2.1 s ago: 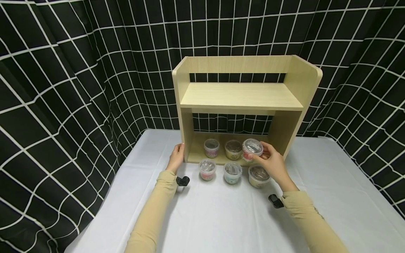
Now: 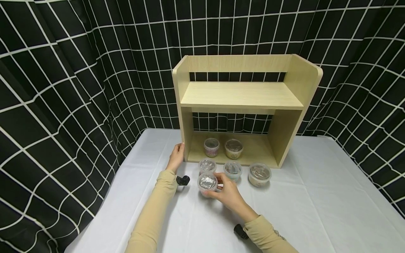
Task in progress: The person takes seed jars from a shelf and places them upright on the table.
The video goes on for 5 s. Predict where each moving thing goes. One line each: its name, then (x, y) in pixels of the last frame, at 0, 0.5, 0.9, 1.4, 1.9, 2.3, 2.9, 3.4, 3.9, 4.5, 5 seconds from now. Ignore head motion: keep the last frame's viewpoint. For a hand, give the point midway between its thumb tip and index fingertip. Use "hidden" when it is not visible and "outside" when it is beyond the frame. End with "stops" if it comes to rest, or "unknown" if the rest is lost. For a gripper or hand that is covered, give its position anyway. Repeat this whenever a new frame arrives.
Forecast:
right hand: (212, 184) (211, 185) (211, 186) (211, 185) (221, 171) (230, 160) (238, 144) (238, 141) (239, 143) stops

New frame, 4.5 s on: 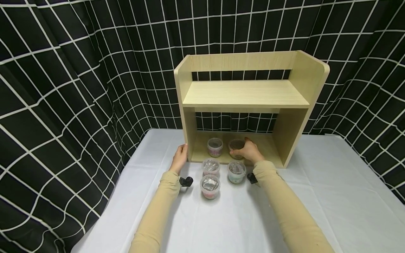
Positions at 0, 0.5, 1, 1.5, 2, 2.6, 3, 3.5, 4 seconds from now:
wide clear seed jar with yellowish label: (237, 148) (237, 148) (236, 148) (236, 148) (237, 141) (237, 140) (241, 147) (241, 162) (242, 176)
right hand: (242, 145) (244, 146) (243, 145) (243, 147) (241, 141) (243, 138) (246, 144) (247, 159) (248, 173)

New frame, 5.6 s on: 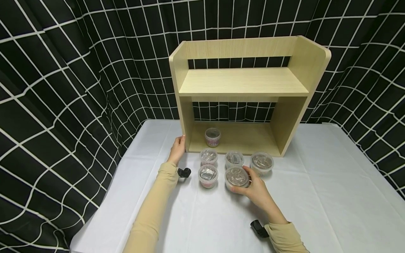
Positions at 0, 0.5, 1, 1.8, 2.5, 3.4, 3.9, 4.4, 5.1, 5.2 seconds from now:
right hand: (242, 177) (242, 178) (242, 178) (244, 171) (244, 158) (231, 141) (227, 141) (224, 139) (219, 139) (218, 139)

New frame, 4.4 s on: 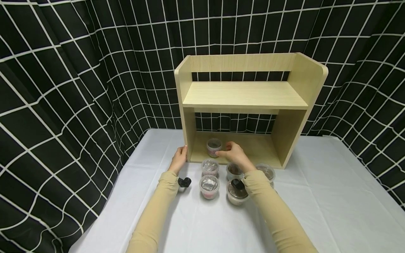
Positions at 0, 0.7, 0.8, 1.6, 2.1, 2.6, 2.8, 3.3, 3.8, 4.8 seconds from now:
clear seed jar with purple label: (214, 148) (214, 147) (214, 147) (213, 147) (214, 147) (216, 143) (219, 140) (227, 136) (228, 135) (254, 146)
right hand: (225, 148) (220, 148) (219, 148) (219, 147) (218, 147) (220, 141) (223, 137) (234, 130) (236, 129) (263, 142)

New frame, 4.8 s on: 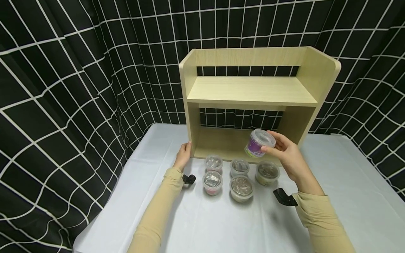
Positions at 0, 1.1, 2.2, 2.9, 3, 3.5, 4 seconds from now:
clear seed jar with purple label: (259, 144) (272, 182) (275, 191) stops
right hand: (269, 140) (280, 178) (282, 188) stops

